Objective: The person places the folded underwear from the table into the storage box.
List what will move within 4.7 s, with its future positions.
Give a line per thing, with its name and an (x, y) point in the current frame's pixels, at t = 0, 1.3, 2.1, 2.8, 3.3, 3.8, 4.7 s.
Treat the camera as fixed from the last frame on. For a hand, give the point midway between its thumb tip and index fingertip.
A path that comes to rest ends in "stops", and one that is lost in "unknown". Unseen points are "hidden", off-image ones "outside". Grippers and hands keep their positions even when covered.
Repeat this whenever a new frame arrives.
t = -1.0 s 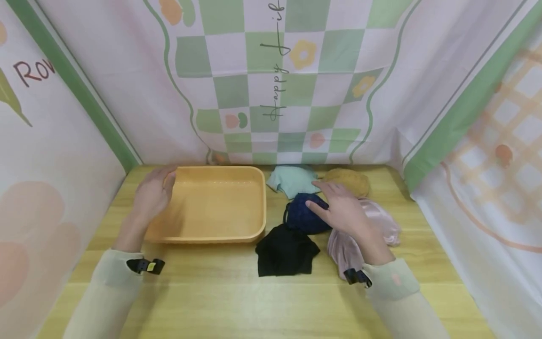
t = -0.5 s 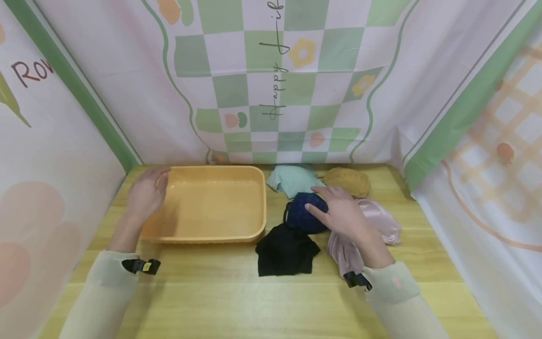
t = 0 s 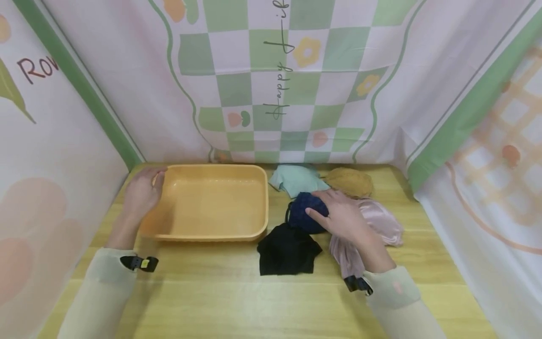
left hand: (175, 170) (165, 173) (161, 176) (160, 178) (162, 179) stops
right hand: (320, 201) (313, 220) (311, 228) (310, 230) (311, 230) (312, 232) (311, 236)

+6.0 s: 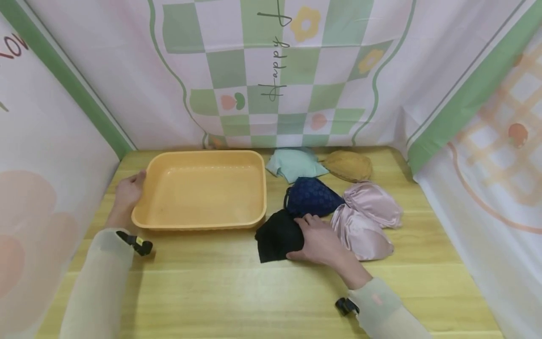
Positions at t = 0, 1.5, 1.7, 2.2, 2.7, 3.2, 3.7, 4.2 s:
black folded underwear: (282, 236) (278, 234) (276, 229) (271, 218) (257, 202) (241, 195) (227, 194) (221, 197)
right hand: (303, 238) (300, 235) (300, 233) (295, 222) (283, 208) (269, 204) (255, 202) (249, 204)

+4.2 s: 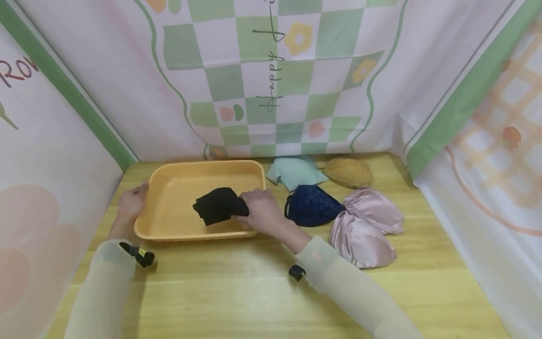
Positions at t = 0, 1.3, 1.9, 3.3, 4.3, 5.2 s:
black folded underwear: (221, 205) (228, 213) stops
right hand: (249, 212) (250, 209) (257, 207) (280, 203) (297, 203) (313, 203)

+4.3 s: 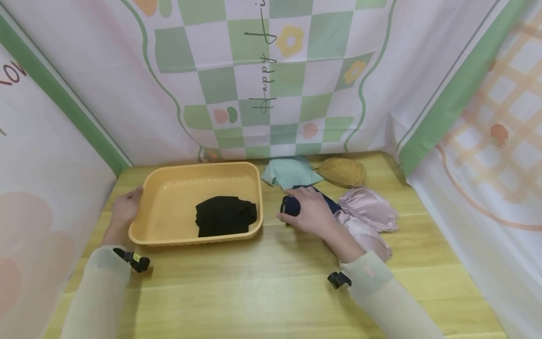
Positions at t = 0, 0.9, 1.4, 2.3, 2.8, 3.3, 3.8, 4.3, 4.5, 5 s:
right hand: (292, 203) (308, 203) (314, 203) (323, 205) (328, 207) (339, 211) (347, 214) (361, 222) (365, 225) (371, 230)

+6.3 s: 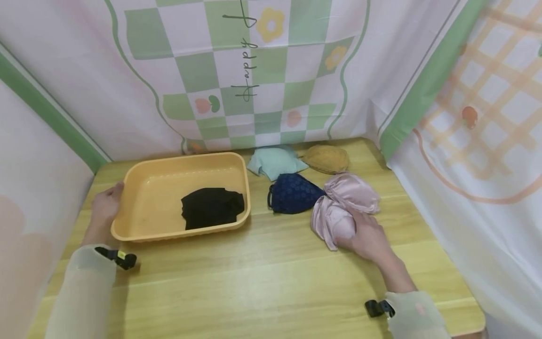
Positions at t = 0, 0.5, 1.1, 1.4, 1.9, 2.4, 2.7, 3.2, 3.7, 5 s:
pink satin folded bra: (337, 223) (335, 221) (330, 210) (326, 205) (319, 200) (306, 189) (296, 185) (286, 181) (277, 177) (246, 163)
right hand: (353, 222) (355, 221) (339, 205) (338, 209) (333, 206) (324, 196) (314, 191) (304, 186) (295, 183) (264, 169)

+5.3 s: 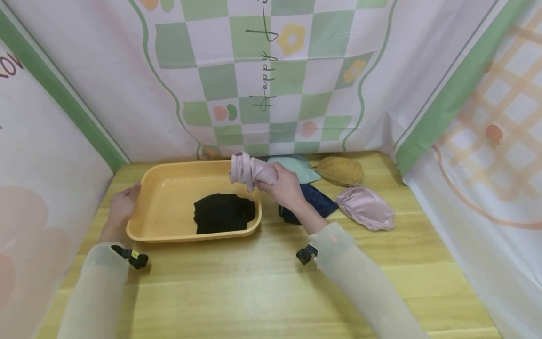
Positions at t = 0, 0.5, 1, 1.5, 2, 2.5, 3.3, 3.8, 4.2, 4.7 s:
pink satin folded bra: (254, 171) (240, 170) (231, 170) (225, 171) (221, 173) (221, 185) stops
right hand: (271, 177) (259, 175) (250, 176) (236, 173) (240, 175) (242, 179) (248, 178) (251, 177) (253, 177) (261, 177)

